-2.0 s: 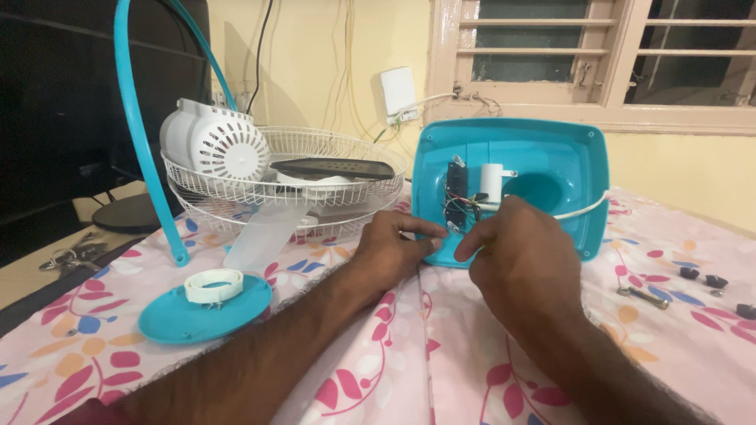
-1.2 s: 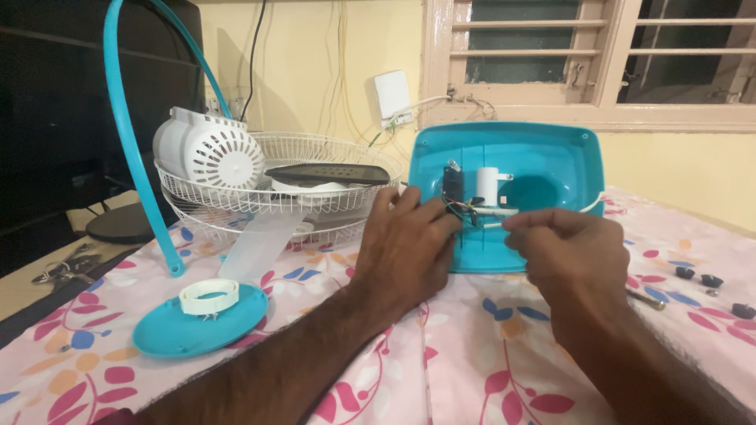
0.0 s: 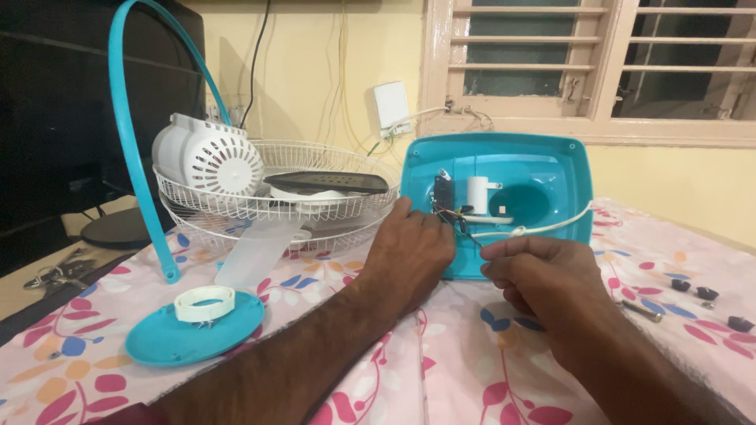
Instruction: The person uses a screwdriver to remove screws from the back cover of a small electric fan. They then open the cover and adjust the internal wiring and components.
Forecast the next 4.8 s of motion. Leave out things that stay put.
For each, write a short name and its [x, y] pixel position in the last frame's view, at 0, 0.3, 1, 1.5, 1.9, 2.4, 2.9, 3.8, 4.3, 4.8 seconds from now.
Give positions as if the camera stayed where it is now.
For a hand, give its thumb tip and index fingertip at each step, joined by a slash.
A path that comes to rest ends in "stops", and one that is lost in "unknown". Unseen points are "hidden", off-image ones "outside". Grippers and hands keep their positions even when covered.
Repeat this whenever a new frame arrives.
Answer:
yellow-handled screwdriver: [478, 244] [476, 252] [471, 264] [469, 266] [469, 266] [470, 267] [470, 267] [511, 279] [507, 269] [611, 245]
left hand: [431, 248]/[433, 245] [432, 250]/[438, 236] [434, 256]/[436, 245] [432, 255]/[436, 242] [447, 245]/[434, 236] [432, 255]/[431, 254] [427, 257]/[432, 240] [458, 254]/[465, 245] [478, 264]/[474, 254] [464, 253]/[447, 252]
right hand: [496, 263]/[487, 261] [497, 264]/[486, 264] [489, 273]/[481, 275] [488, 283]/[484, 279] [481, 274]/[477, 273] [485, 283]/[479, 278] [484, 275]/[480, 278] [486, 253]/[483, 266] [498, 240]/[506, 262] [660, 290]/[666, 296]

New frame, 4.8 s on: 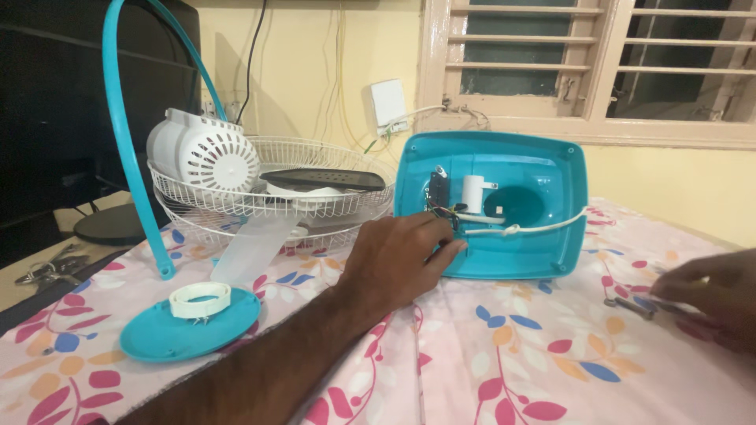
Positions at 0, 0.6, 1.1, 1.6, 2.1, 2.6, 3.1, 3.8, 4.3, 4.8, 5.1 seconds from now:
teal plastic fan base: [491, 204] [491, 206] [493, 205] [501, 206] stops
yellow-handled screwdriver: [604, 241] [715, 216] [475, 198] [472, 187] [472, 187] [479, 190] [477, 189] [474, 186] [470, 184] [466, 181] [477, 192]
left hand: [460, 249]/[443, 248] [445, 230]/[432, 232] [433, 225]/[408, 183] [444, 235]/[415, 189] [442, 237]/[410, 200] [436, 251]/[418, 206] [429, 250]/[408, 209] [430, 248]/[408, 209] [428, 248]/[410, 202] [430, 250]/[407, 209] [430, 248]/[405, 208]
right hand: [651, 285]/[657, 292] [690, 231]/[689, 222] [472, 209]/[480, 206] [478, 188]/[482, 204] [478, 190]/[477, 207] [472, 189]/[480, 191] [465, 196]/[466, 176] [479, 188]/[477, 209] [470, 189]/[487, 193] [477, 198]/[489, 197] [481, 186]/[490, 213]

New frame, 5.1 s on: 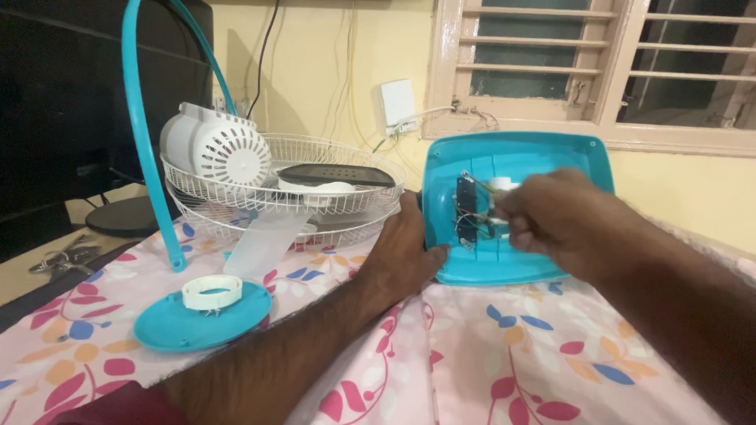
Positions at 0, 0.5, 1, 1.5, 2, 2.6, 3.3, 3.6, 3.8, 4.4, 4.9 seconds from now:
yellow-handled screwdriver: [494, 192] [489, 191] [487, 185] [485, 179] [481, 180] [498, 173] [517, 181] [502, 201] [506, 186] stops
left hand: [443, 248]/[419, 206] [444, 248]/[419, 207] [442, 251]/[418, 206] [441, 251]/[416, 206] [443, 253]/[416, 213] [449, 252]/[426, 204] [439, 238]/[423, 196] [442, 220]/[423, 209] [456, 232]/[425, 208] stops
right hand: [498, 187]/[507, 214] [488, 182]/[477, 193] [491, 181]/[508, 195] [468, 184]/[509, 200] [483, 175]/[517, 202] [496, 181]/[497, 173] [508, 203]/[509, 212] [516, 199]/[513, 212] [517, 188]/[521, 202] [514, 180]/[517, 199] [512, 178]/[513, 197]

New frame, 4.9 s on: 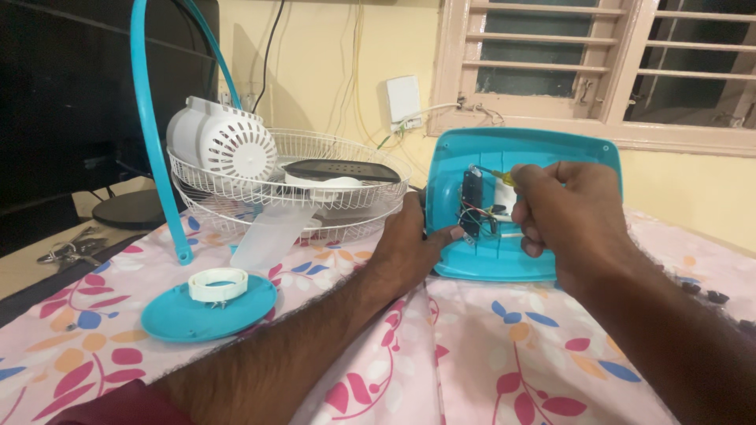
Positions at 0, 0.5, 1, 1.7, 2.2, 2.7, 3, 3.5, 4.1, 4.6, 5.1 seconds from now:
yellow-handled screwdriver: [507, 178] [504, 179] [493, 175] [500, 163] [504, 154] [513, 155] [491, 166] [503, 168] [503, 173] [496, 177] [517, 176]
left hand: [460, 231]/[431, 203] [460, 232]/[431, 203] [464, 236]/[434, 200] [458, 243]/[437, 205] [460, 242]/[433, 197] stops
right hand: [518, 174]/[518, 193] [516, 176]/[517, 196] [504, 169]/[508, 197] [484, 156]/[503, 153] [499, 160]/[524, 152] [496, 161]/[507, 152] [491, 165]/[506, 153] [491, 168]/[504, 131] [495, 183]/[511, 153] [509, 182]/[519, 178] [529, 177]/[527, 182]

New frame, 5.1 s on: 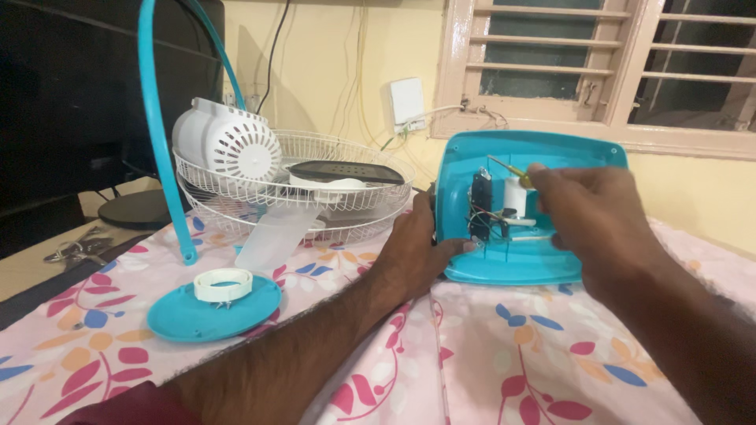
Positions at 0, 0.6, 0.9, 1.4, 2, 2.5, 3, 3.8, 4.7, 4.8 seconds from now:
yellow-handled screwdriver: [523, 178] [514, 191] [516, 191] [500, 173] [518, 153] [509, 164] [520, 170] [528, 198] [516, 186] [505, 184]
left hand: [470, 244]/[439, 205] [471, 246]/[439, 206] [472, 246]/[438, 207] [467, 248]/[443, 201] [467, 250]/[441, 207] [469, 251]/[442, 207] [469, 252]/[443, 210] [463, 167]/[455, 131] [465, 229]/[431, 184] [464, 238]/[440, 195]
right hand: [535, 179]/[533, 184] [529, 200]/[528, 210] [530, 193]/[528, 206] [515, 173]/[530, 192] [491, 138]/[518, 162] [506, 161]/[523, 149] [507, 164]/[541, 142] [543, 190]/[510, 192] [519, 193]/[522, 197] [515, 188]/[517, 194]

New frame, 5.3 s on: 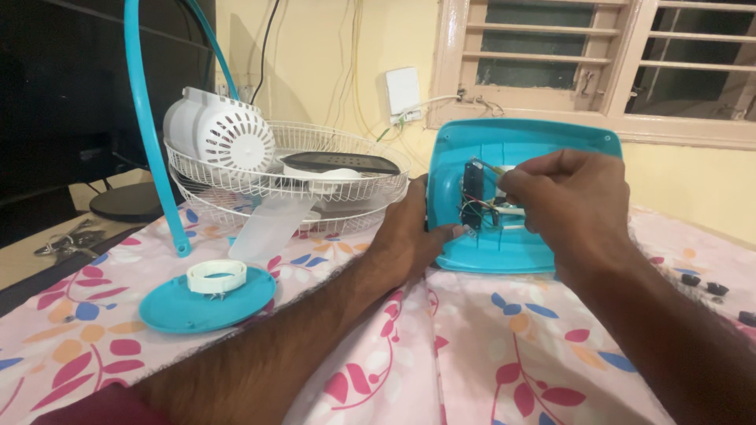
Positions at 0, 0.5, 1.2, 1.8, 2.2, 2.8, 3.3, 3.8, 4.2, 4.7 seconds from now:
yellow-handled screwdriver: [502, 174] [490, 166] [510, 161] [526, 158] [488, 156] [488, 156] [488, 157] [482, 154] stops
right hand: [506, 182]/[517, 179] [501, 162]/[517, 160] [509, 165]/[498, 163] [515, 162]/[513, 173] [470, 156]/[488, 164] [472, 156]/[488, 162] [470, 156]/[487, 164] [468, 157]/[484, 154] [470, 167]/[481, 153] [468, 157]/[480, 152]

